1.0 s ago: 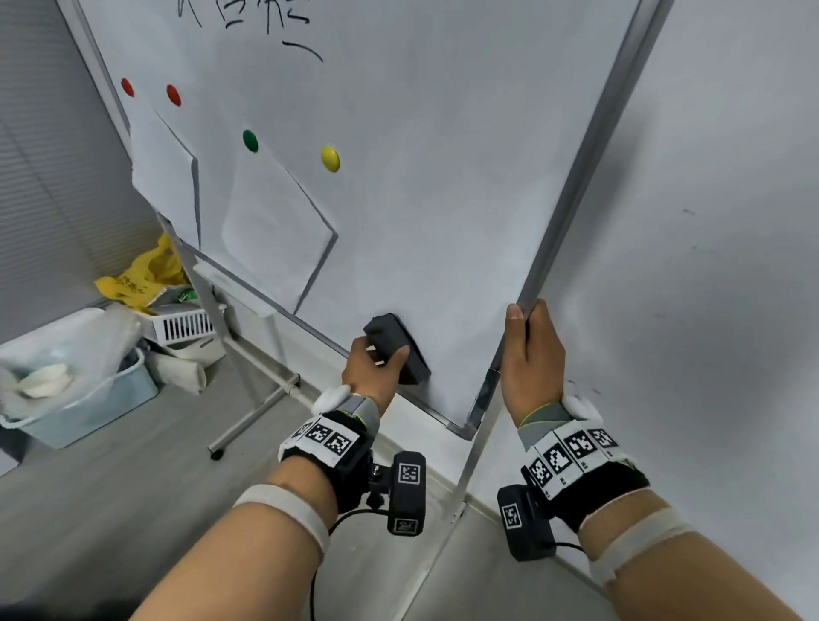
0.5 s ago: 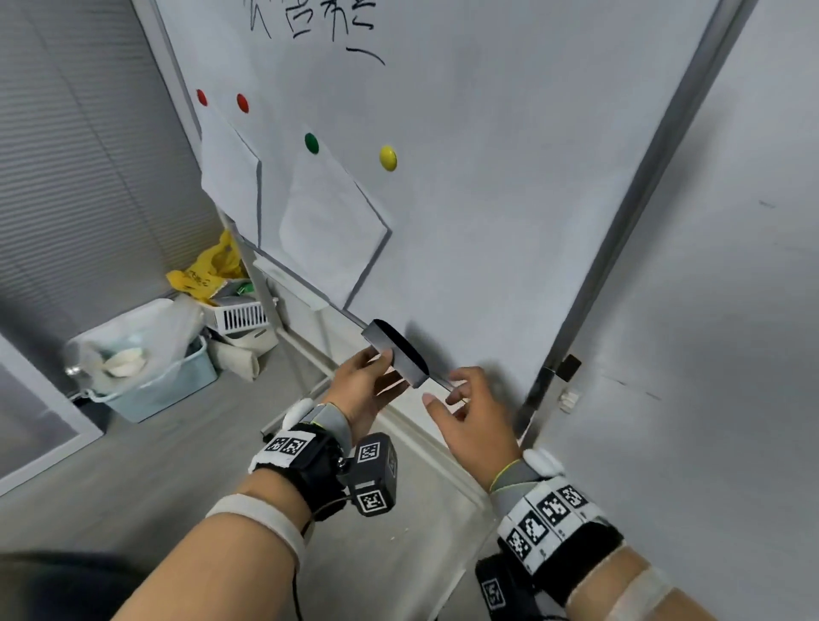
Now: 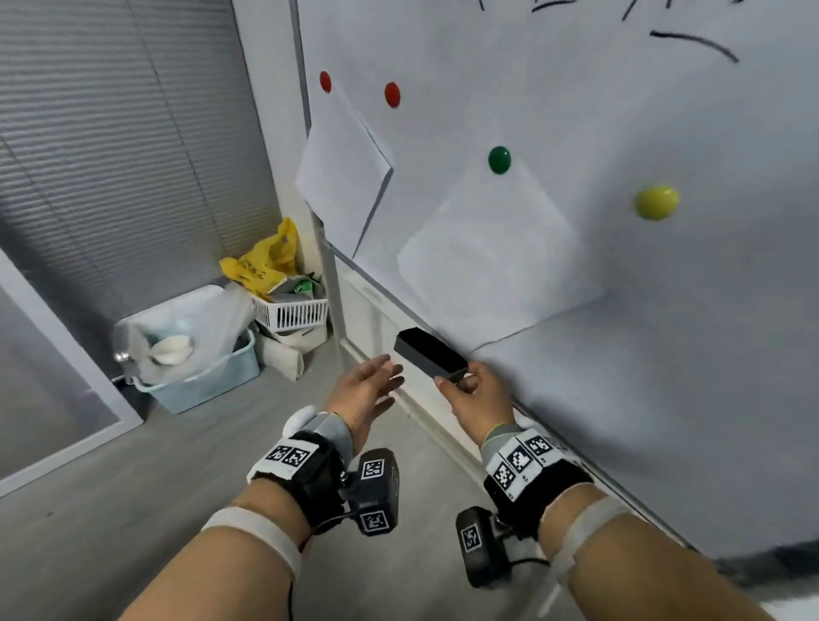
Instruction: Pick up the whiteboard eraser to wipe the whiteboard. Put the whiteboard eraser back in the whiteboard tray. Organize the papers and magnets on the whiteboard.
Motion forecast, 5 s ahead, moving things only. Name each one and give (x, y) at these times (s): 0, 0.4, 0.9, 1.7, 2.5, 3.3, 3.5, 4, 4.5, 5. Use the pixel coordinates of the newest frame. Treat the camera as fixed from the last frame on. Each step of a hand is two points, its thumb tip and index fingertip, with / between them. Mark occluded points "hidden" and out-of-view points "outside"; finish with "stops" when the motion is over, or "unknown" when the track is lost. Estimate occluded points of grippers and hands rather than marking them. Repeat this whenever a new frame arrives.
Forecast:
black whiteboard eraser: (430, 353) (422, 334) (407, 327) (426, 338) stops
white paper sheet: (343, 173) (343, 173) (343, 173) (360, 198) (363, 203) (366, 194) (368, 193) (376, 194) stops
round red magnet: (392, 95) (392, 95) (392, 95) hidden (393, 183) (397, 131) (399, 115) stops
left hand: (393, 366)/(396, 362) (358, 320)/(370, 317) (358, 248)/(364, 240) (373, 147)/(372, 130) (372, 158)/(371, 131) (365, 98)/(366, 101) (370, 95)/(368, 93) (381, 99)/(374, 87) stops
right hand: (434, 379)/(448, 380) (413, 342)/(424, 342) (396, 323)/(408, 336) (381, 85)/(386, 95) (368, 171)/(383, 148) (371, 123)/(380, 117) (375, 108)/(385, 100) (377, 107)/(387, 104) (384, 98)/(399, 95) (381, 106)/(390, 94)

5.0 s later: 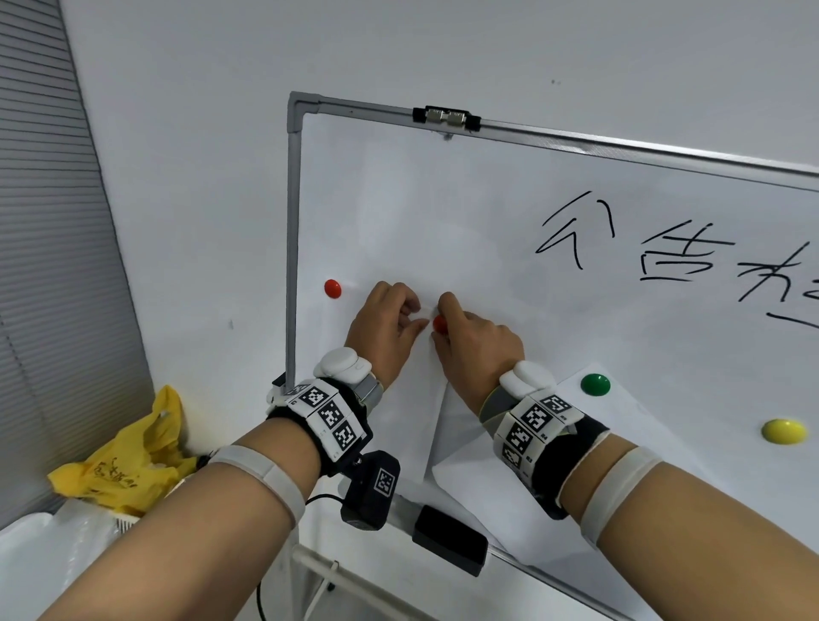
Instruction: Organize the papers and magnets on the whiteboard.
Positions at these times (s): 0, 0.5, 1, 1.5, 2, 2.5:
white paper sheet: (397, 399) (366, 376) stops
white paper sheet: (601, 476) (601, 476) (729, 548) (812, 583) outside outside
round yellow magnet: (784, 431) (784, 431) (789, 431) (786, 441) (789, 456) (769, 446)
left hand: (425, 319)/(416, 309) (511, 336)/(524, 324) (662, 466)/(671, 441) (710, 428)/(695, 432) (719, 412)/(712, 417) (723, 414)/(712, 416)
right hand: (436, 330)/(444, 317) (578, 387)/(581, 376) (792, 454)/(795, 424) (801, 439)/(797, 441) (787, 462)/(791, 454) (777, 458)/(788, 448)

